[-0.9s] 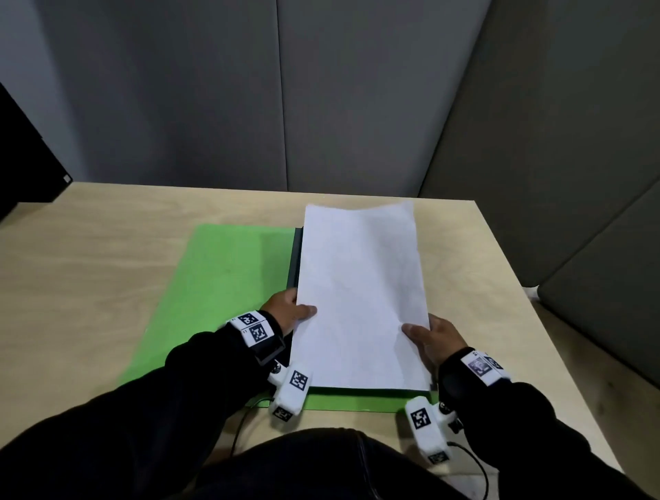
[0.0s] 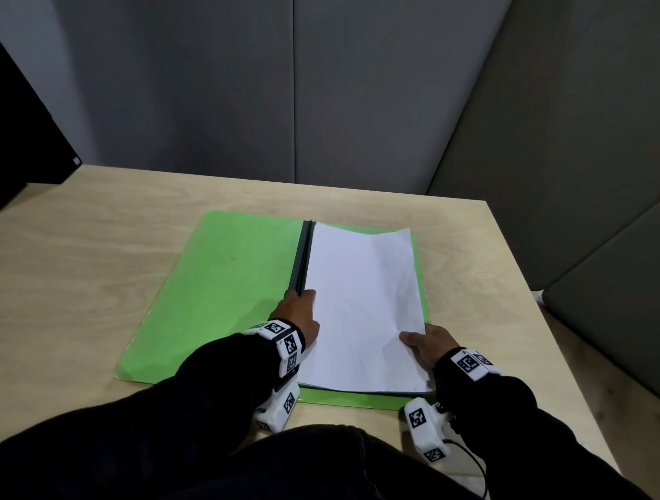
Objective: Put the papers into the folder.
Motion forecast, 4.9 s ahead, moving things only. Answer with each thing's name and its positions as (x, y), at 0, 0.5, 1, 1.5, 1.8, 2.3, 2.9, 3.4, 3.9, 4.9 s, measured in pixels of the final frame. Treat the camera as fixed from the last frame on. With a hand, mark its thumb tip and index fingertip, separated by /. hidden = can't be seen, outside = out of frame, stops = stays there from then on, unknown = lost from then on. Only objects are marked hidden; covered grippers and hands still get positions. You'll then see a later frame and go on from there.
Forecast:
green folder with black spine: (293, 303) (293, 303) (293, 303) (293, 303) (293, 303) (293, 303) (276, 299) (289, 300) (367, 303) (369, 311)
left hand: (314, 318)/(310, 294) (318, 328)/(305, 313) (320, 330)/(305, 313) (247, 305)/(217, 276) (208, 315)/(166, 283) (205, 313)/(161, 276) (130, 271)/(155, 269) (248, 307)/(247, 329) (306, 336)/(309, 303) (308, 321)/(304, 331)
right hand: (400, 336)/(399, 335) (398, 336)/(400, 341) (400, 342)/(407, 315) (386, 371)/(386, 342) (379, 371)/(382, 333) (379, 371)/(383, 332) (378, 369)/(383, 329) (379, 386)/(400, 321) (427, 366)/(432, 334) (414, 376)/(423, 370)

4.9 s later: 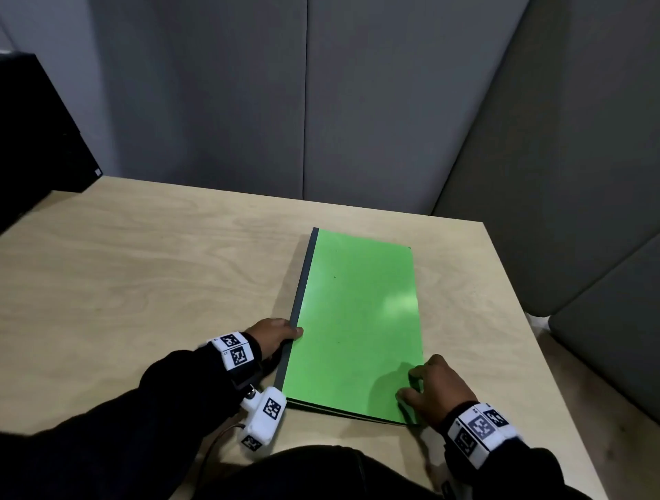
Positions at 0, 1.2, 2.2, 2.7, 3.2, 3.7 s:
green folder with black spine: (359, 322) (353, 336) (48, 256) (32, 262) (44, 262) (48, 263)
left hand: (299, 329)/(294, 338) (292, 357)/(296, 341) outside outside outside outside
right hand: (398, 388)/(409, 383) (395, 381)/(391, 382) (90, 300)/(85, 301) (60, 298)/(66, 304) (59, 298)/(96, 305) (56, 301)/(94, 304)

